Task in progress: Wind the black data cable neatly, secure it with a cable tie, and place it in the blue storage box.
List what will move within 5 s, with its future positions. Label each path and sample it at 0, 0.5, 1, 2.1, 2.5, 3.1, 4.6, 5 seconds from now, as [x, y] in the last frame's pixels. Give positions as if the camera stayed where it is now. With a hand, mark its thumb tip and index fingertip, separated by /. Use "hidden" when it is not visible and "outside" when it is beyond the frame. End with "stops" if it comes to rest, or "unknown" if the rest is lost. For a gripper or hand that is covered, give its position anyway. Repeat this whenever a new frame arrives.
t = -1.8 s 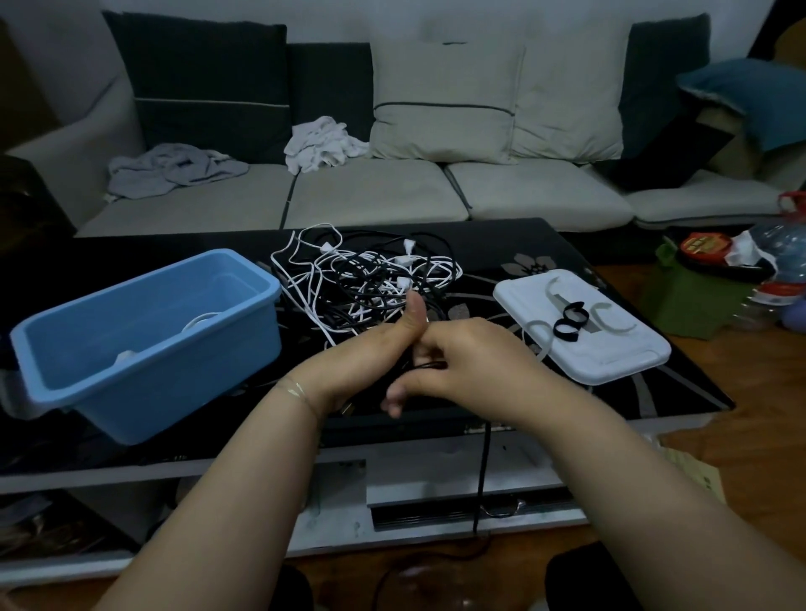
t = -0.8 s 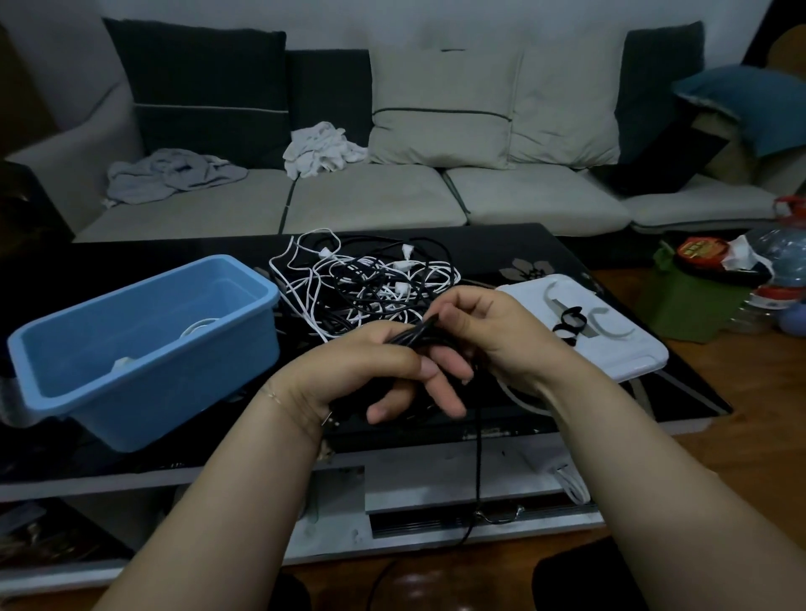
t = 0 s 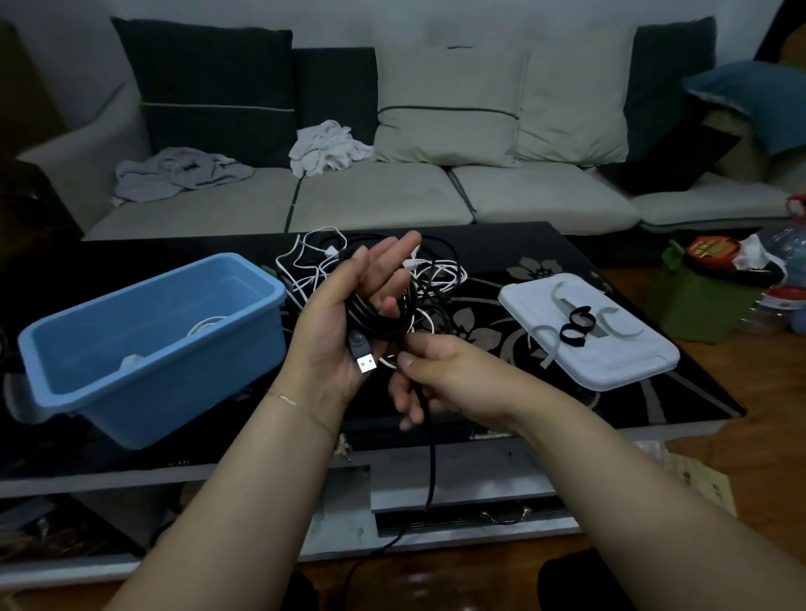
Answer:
black data cable: [375, 317] [372, 317] [420, 334] [446, 324] [427, 322] [363, 314] [456, 335] [400, 315]
left hand: [372, 252]/[402, 246] [374, 244]/[392, 250] [434, 284]/[436, 331] [479, 320]/[467, 350] [429, 266]/[485, 313] [342, 239]/[399, 244] [452, 301]/[486, 356] [375, 256]/[438, 267]
right hand: [393, 359]/[384, 371] [388, 360]/[394, 393] [423, 343]/[449, 342] [458, 284]/[462, 288] [463, 279]/[461, 298] [398, 351]/[387, 354] [472, 287]/[486, 294] [454, 303]/[455, 319]

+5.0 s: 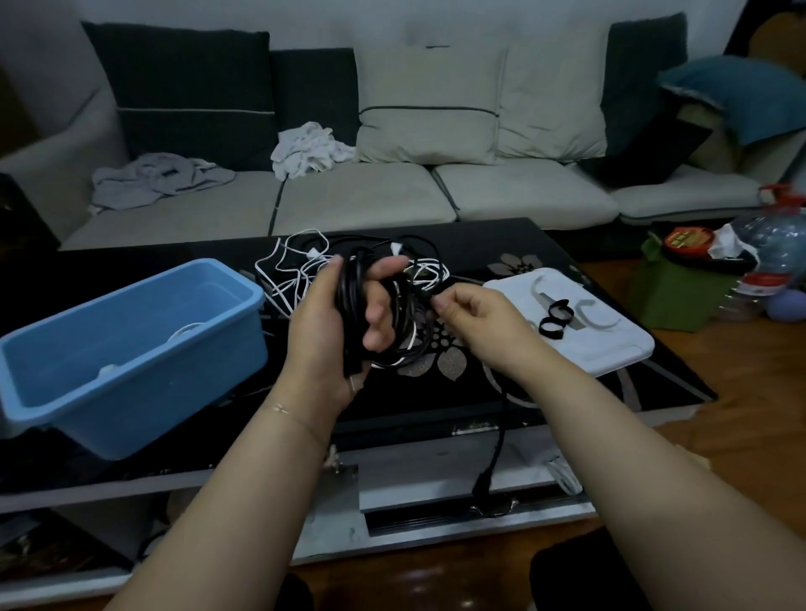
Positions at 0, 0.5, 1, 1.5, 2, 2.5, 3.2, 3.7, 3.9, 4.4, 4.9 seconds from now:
black data cable: [375, 315] [331, 321] [386, 323] [425, 336] [429, 333] [419, 325] [431, 324] [420, 344] [420, 345] [433, 351] [434, 357]
grey cable tie: [526, 328] [526, 328] [526, 328] [526, 328] [526, 328] [526, 328] [526, 328] [521, 331] [517, 331] [447, 344] [451, 345]
left hand: [347, 257]/[410, 266] [291, 254]/[347, 257] [383, 284]/[392, 329] [424, 300]/[451, 356] [424, 296]/[429, 340] [418, 274]/[431, 340] [419, 287]/[421, 336] [404, 289]/[402, 323] [407, 290]/[402, 327] [426, 297]/[421, 320] [416, 305]/[423, 331]
right hand: [430, 301]/[431, 316] [364, 372]/[364, 372] [375, 365]/[404, 378] [444, 291]/[455, 306] [433, 275]/[416, 288] [436, 260]/[439, 308] [451, 274]/[435, 313] [528, 349]/[519, 327] [508, 332]/[513, 323] [422, 304]/[413, 300] [425, 302]/[429, 305]

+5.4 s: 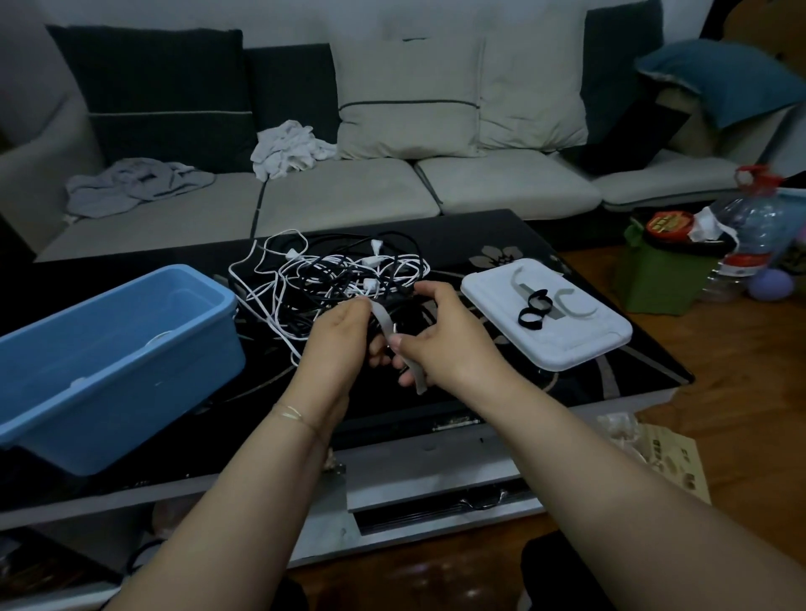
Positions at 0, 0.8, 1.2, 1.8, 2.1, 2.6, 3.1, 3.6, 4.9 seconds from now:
black data cable: [393, 349] [406, 365] [422, 363] [431, 358] [418, 354] [399, 354] [424, 376] [422, 371] [392, 361]
grey cable tie: [397, 340] [392, 344] [418, 335] [419, 323] [412, 328] [412, 337] [416, 331] [415, 311] [385, 321]
left hand: [367, 303]/[385, 332] [383, 322]/[396, 354] [423, 343]/[403, 375] [422, 331]/[409, 351] [408, 317]/[400, 307] [429, 365]/[404, 342] [428, 355]/[417, 344] [424, 331]/[408, 324] [378, 304]/[406, 321]
right hand: [388, 335]/[406, 287] [390, 367]/[389, 346] [391, 313]/[410, 360] [395, 314]/[408, 323] [392, 300]/[404, 312] [393, 300]/[415, 317] [400, 311]/[418, 333] [408, 278]/[420, 303] [380, 305]/[387, 287]

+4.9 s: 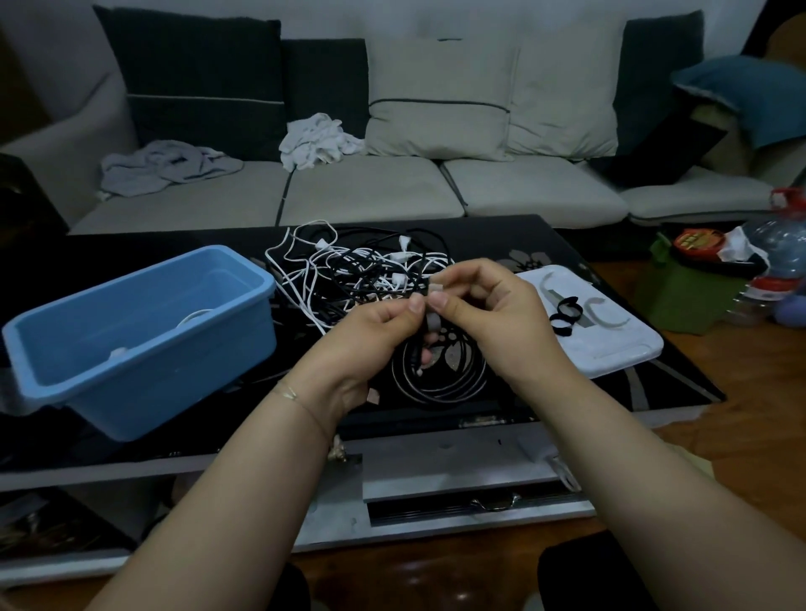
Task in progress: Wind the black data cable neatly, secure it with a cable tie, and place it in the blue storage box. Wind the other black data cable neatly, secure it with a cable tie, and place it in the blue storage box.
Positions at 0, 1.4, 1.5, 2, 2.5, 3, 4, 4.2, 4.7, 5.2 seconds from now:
black data cable: [435, 353] [409, 345] [406, 346] [369, 329] [193, 217] [180, 314] [190, 316] stops
grey cable tie: [433, 312] [405, 324] [405, 326] [362, 298] hidden hidden hidden hidden hidden hidden
black data cable: [365, 275] [365, 275] [365, 275] [365, 275] [365, 275] [365, 275] [375, 289] [379, 289] [430, 246] [398, 300]
left hand: [424, 296]/[448, 315] [401, 301]/[405, 300] [401, 316]/[405, 309] [359, 309]/[349, 302] [172, 232]/[178, 196] [165, 315]/[157, 316] [366, 297]/[362, 286] [365, 303]/[351, 294] [422, 254]/[417, 237] [376, 305]/[386, 294]
right hand: [427, 297]/[438, 279] [411, 282]/[418, 302] [405, 284]/[418, 299] [366, 283]/[379, 283] [377, 287]/[385, 293] [351, 326]/[368, 314] [385, 322]/[395, 322] [394, 320]/[404, 320] [458, 245]/[452, 236] [425, 325]/[417, 329]

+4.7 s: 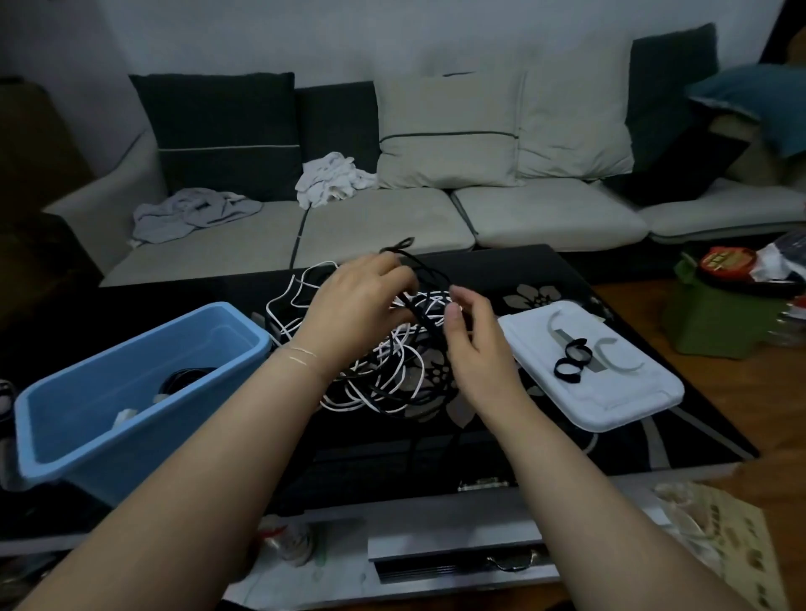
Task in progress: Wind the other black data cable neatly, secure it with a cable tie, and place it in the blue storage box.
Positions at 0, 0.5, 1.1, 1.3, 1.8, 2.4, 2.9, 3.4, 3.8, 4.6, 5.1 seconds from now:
black data cable: [418, 302] [396, 358] [392, 373] [386, 356] [400, 331] [432, 334] [427, 377] [416, 352] [407, 361] [378, 403] [409, 400]
left hand: [409, 313]/[404, 295] [368, 361]/[379, 349] [368, 314]/[388, 329] [366, 318]/[385, 335] [340, 326]/[353, 348] [356, 339]/[354, 357] [396, 350]/[406, 333] [391, 340]/[392, 366] [393, 338]/[419, 369] [371, 324]/[395, 335] [414, 355]/[418, 406]
right hand: [443, 304]/[440, 292] [416, 384]/[411, 386] [410, 402]/[400, 387] [396, 367]/[403, 334] [502, 298]/[478, 289] [529, 285]/[509, 326] [443, 314]/[431, 331] [475, 306]/[453, 342] [442, 325]/[440, 348] [372, 423]/[375, 415] [399, 371]/[437, 369]

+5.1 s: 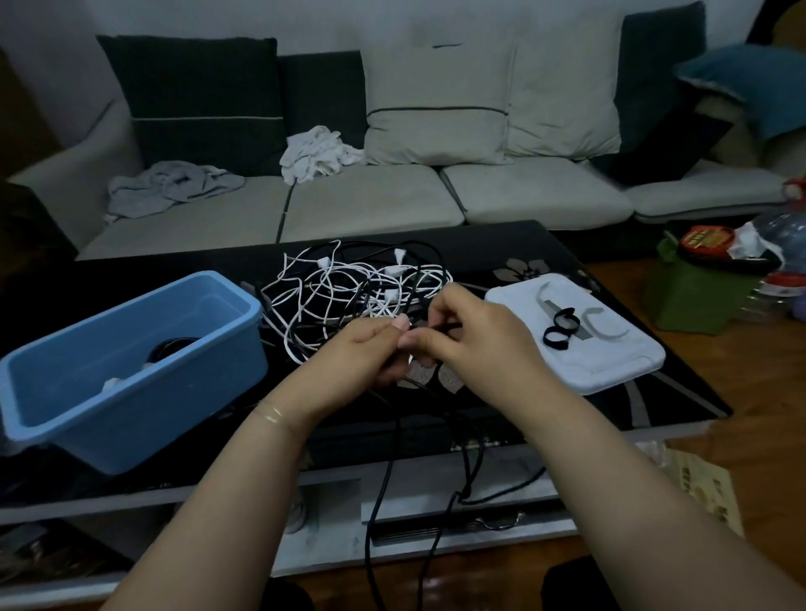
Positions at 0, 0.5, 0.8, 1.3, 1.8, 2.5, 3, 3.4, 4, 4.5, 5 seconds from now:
black data cable: [411, 346] [403, 340] [381, 343] [383, 354] [408, 357] [387, 360] [358, 356] [397, 356] [398, 358] [408, 378] [377, 372]
left hand: [411, 315]/[415, 364] [403, 297]/[452, 318] [367, 276]/[406, 279] [383, 303]/[387, 281] [415, 317]/[431, 388] [381, 297]/[430, 306] [347, 284]/[383, 293] [412, 323]/[428, 317] [409, 336]/[396, 352] [416, 329]/[436, 380] [372, 288]/[417, 301]
right hand: [396, 329]/[433, 328] [424, 288]/[411, 329] [390, 355]/[389, 368] [379, 381]/[389, 389] [404, 334]/[417, 348] [411, 313]/[396, 328] [372, 389]/[352, 361] [381, 388]/[374, 386] [395, 384]/[406, 395] [414, 343]/[428, 340] [415, 318]/[404, 335]

